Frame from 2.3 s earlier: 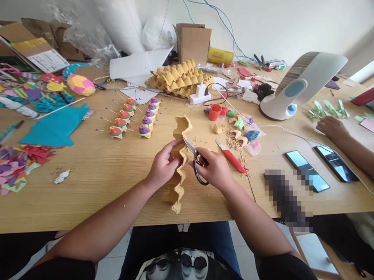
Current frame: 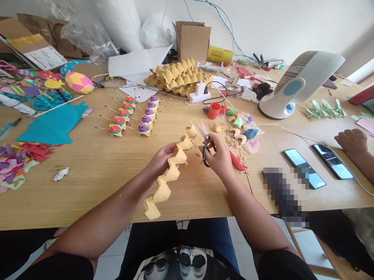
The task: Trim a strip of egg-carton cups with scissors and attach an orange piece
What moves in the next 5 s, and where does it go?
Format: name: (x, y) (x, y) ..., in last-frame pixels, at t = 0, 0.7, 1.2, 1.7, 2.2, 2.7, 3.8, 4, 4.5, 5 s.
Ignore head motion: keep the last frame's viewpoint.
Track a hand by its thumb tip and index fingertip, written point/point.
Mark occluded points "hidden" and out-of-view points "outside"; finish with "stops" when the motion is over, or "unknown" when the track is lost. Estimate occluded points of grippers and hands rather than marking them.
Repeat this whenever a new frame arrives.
yellow egg-carton strip: (174, 166) (171, 115) (183, 120) (181, 126) (180, 124) (179, 124) (180, 122) (180, 121) (179, 121) (177, 123)
black-handled scissors: (206, 144) (203, 151) (201, 152) (204, 148) (202, 154) (201, 155) (195, 156) stops
left hand: (185, 155)/(187, 149) (181, 148)/(186, 145) (183, 144)/(188, 144) (179, 140)/(184, 140) (177, 138)/(181, 139) (176, 138)/(181, 137) (178, 143)/(177, 144) (177, 143)/(177, 144) (176, 143)/(177, 144) (173, 142)/(178, 142)
right hand: (200, 146)/(204, 138) (193, 155)/(197, 145) (190, 159)/(195, 148) (194, 151)/(199, 144) (192, 154)/(197, 154) (190, 158)/(195, 155) (190, 159)/(195, 159) (190, 159)/(195, 159) (189, 159)/(193, 158) (185, 159)/(189, 157)

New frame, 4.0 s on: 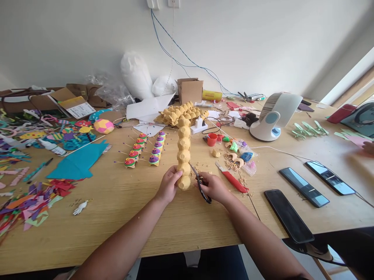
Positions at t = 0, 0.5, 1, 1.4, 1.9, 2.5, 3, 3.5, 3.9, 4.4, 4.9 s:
black-handled scissors: (199, 181) (199, 181) (199, 181) (201, 180) (207, 175) (202, 176) (200, 177) (203, 176) (202, 177) (200, 183) (201, 184)
left hand: (183, 171)/(182, 172) (182, 171)/(182, 172) (180, 170)/(183, 170) (178, 168)/(183, 167) (175, 168)/(177, 166) (177, 169)/(179, 166) (180, 169)/(183, 168) stops
right hand: (194, 185)/(199, 185) (193, 185)/(196, 184) (191, 185)/(194, 183) (194, 182)/(195, 183) (205, 171)/(198, 177) (199, 180)/(199, 172) (195, 182)/(196, 176) (198, 181)/(198, 174) (195, 182)/(196, 174) (193, 186)/(197, 177) (192, 186)/(197, 181)

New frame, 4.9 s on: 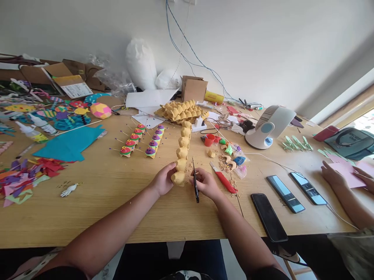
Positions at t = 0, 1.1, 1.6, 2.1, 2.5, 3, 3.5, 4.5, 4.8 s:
yellow egg-carton strip: (183, 152) (179, 146) (180, 145) (180, 145) (180, 147) stops

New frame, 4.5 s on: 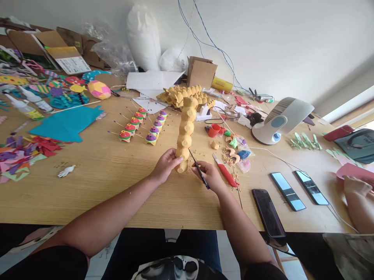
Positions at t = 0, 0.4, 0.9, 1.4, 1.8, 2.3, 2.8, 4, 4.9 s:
yellow egg-carton strip: (186, 135) (186, 135) (184, 136) (194, 147) (197, 158) (191, 163) (183, 152) (184, 150) (182, 148)
black-handled scissors: (199, 169) (199, 168) (197, 168) (213, 158) (215, 158) (208, 163) (197, 167) stops
left hand: (183, 158)/(180, 157) (183, 157)/(179, 157) (181, 154)/(178, 155) (182, 157)/(183, 160) (189, 168)/(194, 171) (189, 162)/(194, 155) (179, 153)/(183, 145) (179, 156)/(182, 143) (179, 155)/(180, 143)
right hand: (190, 169)/(193, 171) (190, 169)/(194, 172) (190, 170)/(192, 168) (203, 159)/(207, 155) (203, 160)/(207, 156) (194, 166)/(199, 160) (194, 172)/(191, 162) (194, 171)/(193, 164) (198, 169)/(194, 163)

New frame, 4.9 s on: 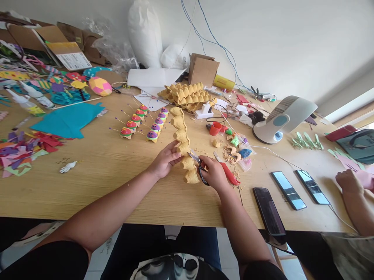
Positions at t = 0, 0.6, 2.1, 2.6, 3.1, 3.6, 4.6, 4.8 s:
yellow egg-carton strip: (183, 145) (183, 144) (183, 147) (184, 148) (191, 156) (187, 149) (181, 144) (181, 144)
left hand: (181, 153)/(181, 140) (181, 153)/(181, 140) (179, 151)/(182, 142) (180, 150)/(183, 144) (187, 159)/(189, 148) (184, 156)/(186, 144) (178, 151)/(180, 139) (178, 150)/(179, 138)

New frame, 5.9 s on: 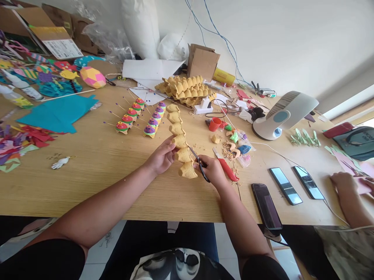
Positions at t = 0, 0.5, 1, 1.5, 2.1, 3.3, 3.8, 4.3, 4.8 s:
left hand: (177, 143)/(180, 136) (180, 148)/(182, 138) (180, 147)/(182, 138) (180, 146)/(183, 141) (180, 146)/(184, 140) (179, 147)/(182, 135) (179, 145)/(182, 139) (180, 143)/(183, 143) (179, 142)/(182, 143)
right hand: (192, 164)/(195, 165) (197, 163)/(195, 158) (199, 163)/(197, 157) (197, 162)/(196, 157) (198, 163)/(195, 158) (196, 161)/(198, 158) (195, 162)/(197, 161) (189, 163)/(193, 167) (189, 164)/(192, 166)

